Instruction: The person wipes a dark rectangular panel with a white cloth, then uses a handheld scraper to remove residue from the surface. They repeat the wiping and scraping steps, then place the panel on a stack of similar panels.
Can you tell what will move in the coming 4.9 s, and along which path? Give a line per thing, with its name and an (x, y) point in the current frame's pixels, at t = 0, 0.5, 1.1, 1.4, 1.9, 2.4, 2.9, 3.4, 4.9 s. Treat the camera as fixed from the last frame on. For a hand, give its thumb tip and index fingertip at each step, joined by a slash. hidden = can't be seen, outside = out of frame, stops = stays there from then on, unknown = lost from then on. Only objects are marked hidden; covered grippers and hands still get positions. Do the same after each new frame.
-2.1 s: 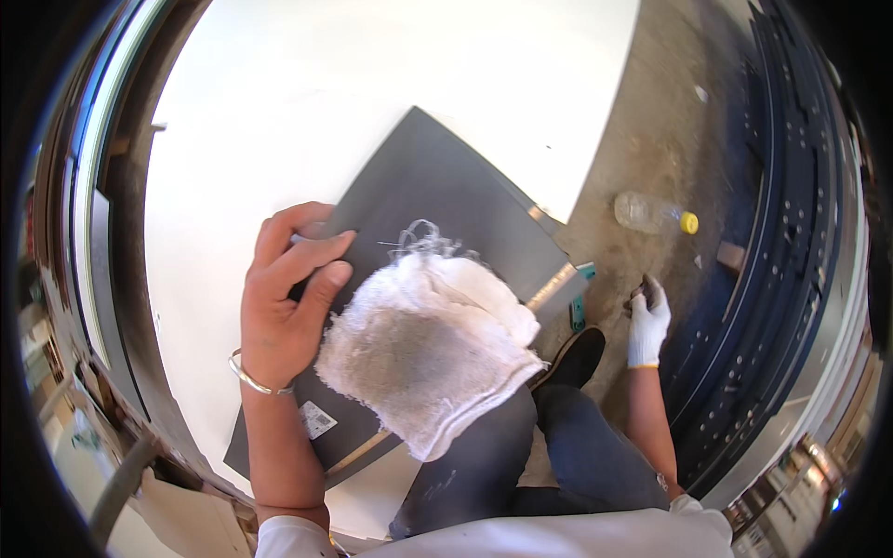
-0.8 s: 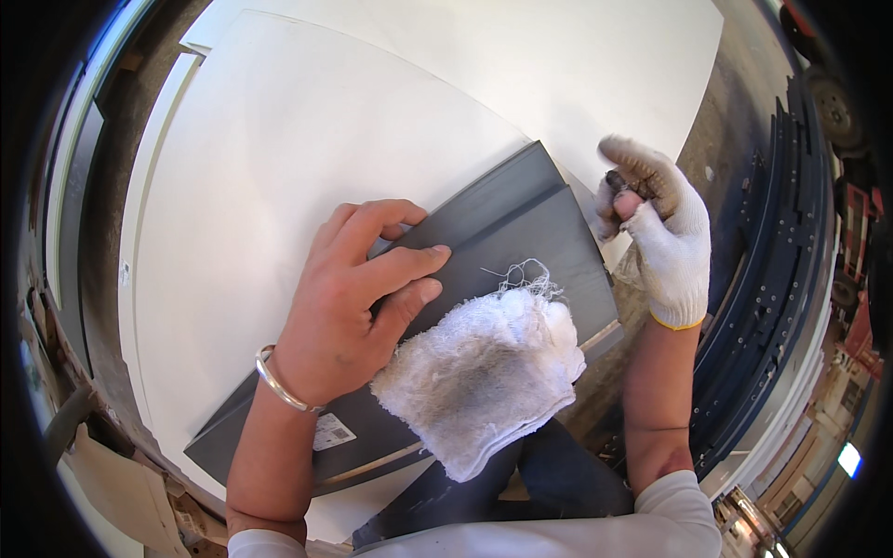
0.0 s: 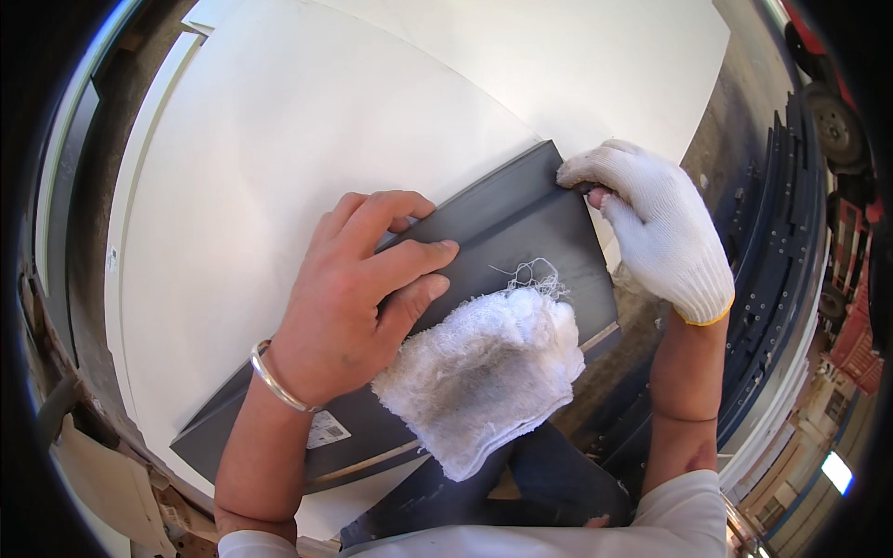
dark rectangular grooved panel: (370, 409) (367, 409) (368, 409) (367, 410) (366, 408) (376, 406) (371, 403) (368, 400) (355, 396)
small dark scraper blade: (586, 188) (592, 182) (578, 176) (614, 172) (589, 180) (590, 177) (585, 176) (579, 172) (581, 354)
left hand: (425, 288)/(444, 252) (424, 288)/(442, 252) (425, 286)/(441, 255) (426, 285)/(440, 257) (433, 283)/(445, 257) (447, 277)/(455, 255) (442, 272)/(451, 247) (445, 269)/(452, 246) (404, 242)/(453, 187)
right hand: (608, 188)/(573, 168) (617, 193)/(571, 170) (613, 174)/(572, 161) (619, 177)/(589, 160) (589, 187)/(585, 186) (585, 181)/(589, 184) (587, 182)/(588, 190) (579, 178)/(579, 186) (577, 357)/(583, 354)

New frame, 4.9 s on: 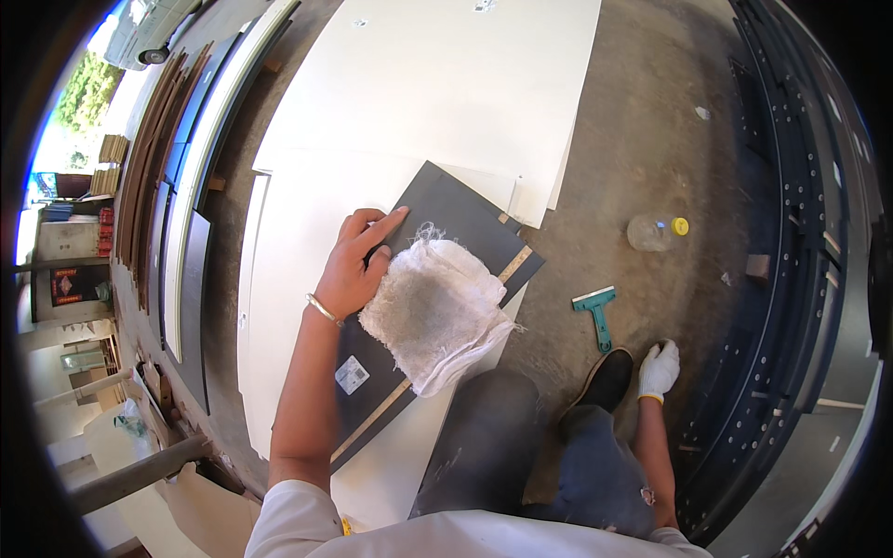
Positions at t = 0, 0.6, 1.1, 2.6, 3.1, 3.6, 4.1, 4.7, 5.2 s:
white cloth: (435, 314) (424, 312) (454, 299) (449, 193) (365, 297) (390, 201) (443, 131) (424, 208) (338, 318)
dark rectangular grooved panel: (374, 352) (382, 336) (377, 348) (384, 326) (375, 351) (380, 325) (377, 326) (375, 336) (370, 362)
left hand: (388, 251)/(402, 212) (388, 374)/(355, 336) (418, 391)/(385, 362) (343, 362)/(317, 331) (346, 366)/(316, 336) (345, 367)/(316, 336) (348, 366)/(316, 336) (357, 367)/(322, 334) (405, 417)/(393, 387)
right hand: (656, 346)/(662, 343) (503, 368)/(453, 309) (500, 308)/(482, 285) (419, 265)/(420, 239) (359, 296)/(358, 265) (378, 217)/(377, 210) (450, 141)/(461, 125) (417, 248)/(416, 215) (366, 340)/(341, 328)

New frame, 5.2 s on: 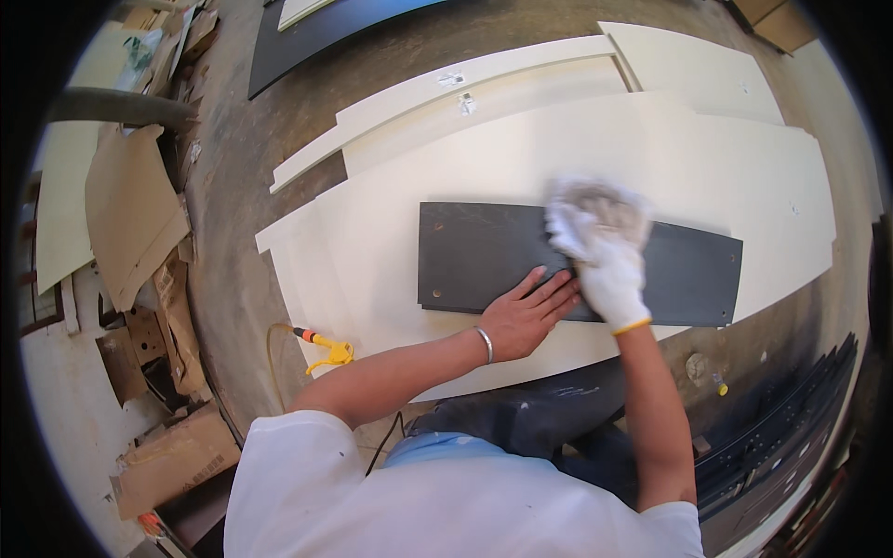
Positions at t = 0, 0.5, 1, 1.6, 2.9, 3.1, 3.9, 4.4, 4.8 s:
white cloth: (593, 216) (458, 216) (420, 239) (644, 289) (705, 315) (505, 317) (493, 314) (601, 293) (696, 284)
dark rectangular grooved panel: (572, 265) (585, 260) (586, 251) (577, 260) (614, 259) (629, 257) (632, 263) (634, 250) (616, 241)
left hand: (548, 325)/(569, 300) (564, 325)/(582, 292) (577, 327)/(594, 291) (494, 210)/(495, 176) (501, 212)/(511, 198) (550, 212)/(553, 199) (554, 218)/(551, 209) (536, 218)/(535, 205) (527, 212)/(526, 198)
right hand: (585, 249)/(580, 220) (449, 252)/(439, 230) (420, 271)/(396, 257) (632, 321)/(627, 293) (669, 346)/(678, 332) (500, 347)/(489, 326) (497, 356)/(485, 335) (595, 317)/(598, 293) (681, 293)/(684, 270)

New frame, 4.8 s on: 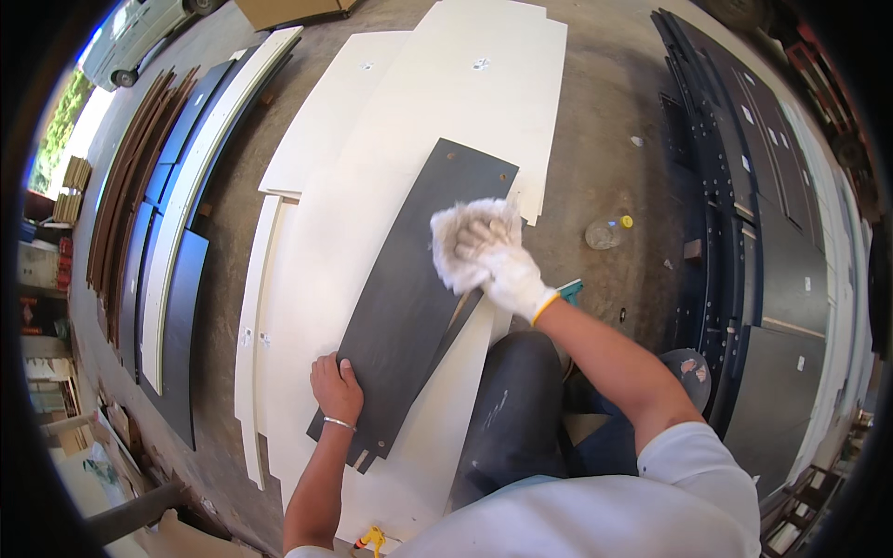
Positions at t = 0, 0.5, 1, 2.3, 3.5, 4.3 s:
white cloth: (472, 240) (601, 142) (593, 229) (802, 228) (761, 160) (722, 128)
dark rectangular grooved panel: (412, 293) (418, 285) (486, 234) hidden (717, 40) (730, 68)
left hand: (344, 362)/(336, 354) (346, 339)/(334, 329) (396, 317)/(376, 308) unknown
right hand: (468, 263)/(454, 247) (614, 129)/(604, 126) (611, 217)/(594, 218) (809, 207)/(791, 204) (762, 156)/(755, 167) (725, 130)/(716, 135)

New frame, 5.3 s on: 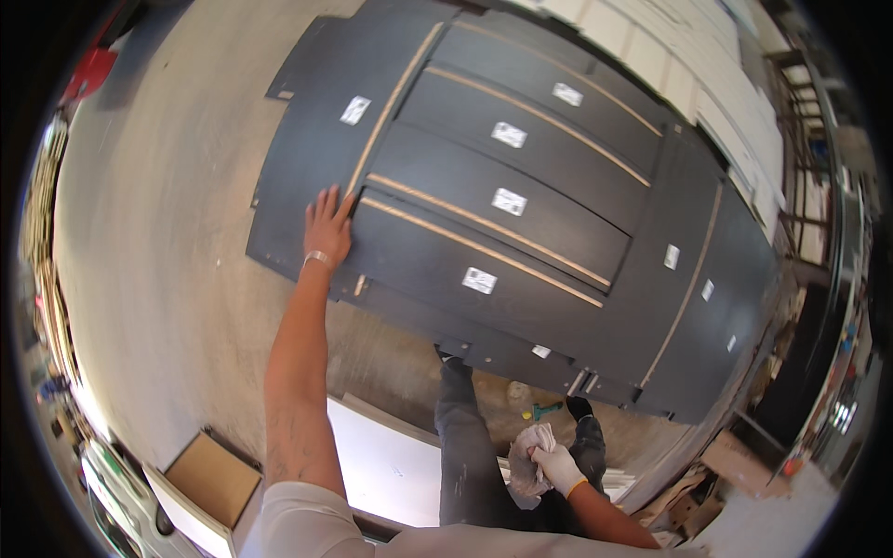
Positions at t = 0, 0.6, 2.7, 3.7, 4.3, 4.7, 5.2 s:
white cloth: (530, 463) (638, 439) (653, 492) (635, 474) (604, 468) (591, 466) (607, 464)
dark rectangular grooved panel: hidden hidden hidden (529, 483) (547, 477) stops
left hand: (344, 223)/(349, 195) (488, 536)/(486, 530) unknown
right hand: (531, 451)/(532, 454) (650, 435)/(639, 430) (662, 496)/(646, 488) (636, 469)/(629, 464) (608, 465)/(602, 458) (601, 473)/(587, 458) (626, 471)/(609, 460)

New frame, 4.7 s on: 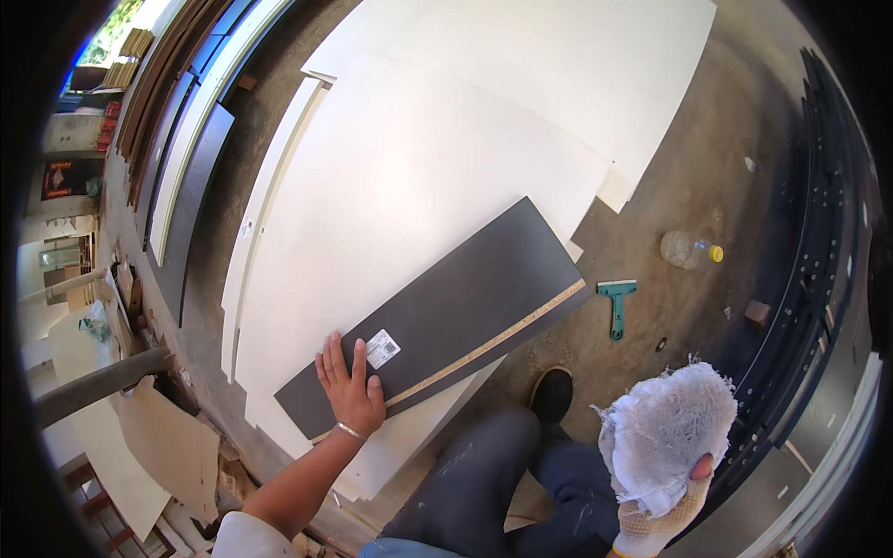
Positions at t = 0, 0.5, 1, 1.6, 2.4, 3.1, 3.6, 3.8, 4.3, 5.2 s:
white cloth: (667, 432) (704, 462) (667, 412) (644, 377) (634, 366) (653, 354) (608, 387) (573, 397) (492, 384) (519, 360)
dark rectangular grooved panel: (435, 318) (426, 318) (426, 322) (455, 320) (475, 358) (463, 343) (457, 350) (458, 350) (473, 350) (473, 350)
left hand: (373, 376)/(359, 340) (381, 363)/(369, 327) (483, 264)/(474, 217) (518, 216)/(512, 172) (539, 303)/(555, 256) (538, 305)/(556, 260) (541, 291)/(557, 258) (540, 290)/(560, 258) (525, 273)/(539, 234) (520, 300)/(538, 289)
right hand: (719, 458)/(698, 408) (731, 514)/(737, 457) (698, 439)/(696, 401) (671, 391)/(668, 367) (663, 373)/(652, 350) (682, 367)/(672, 341) (642, 415)/(642, 360) (594, 420)/(593, 366) (492, 406)/(486, 398) (661, 338)/(666, 341)

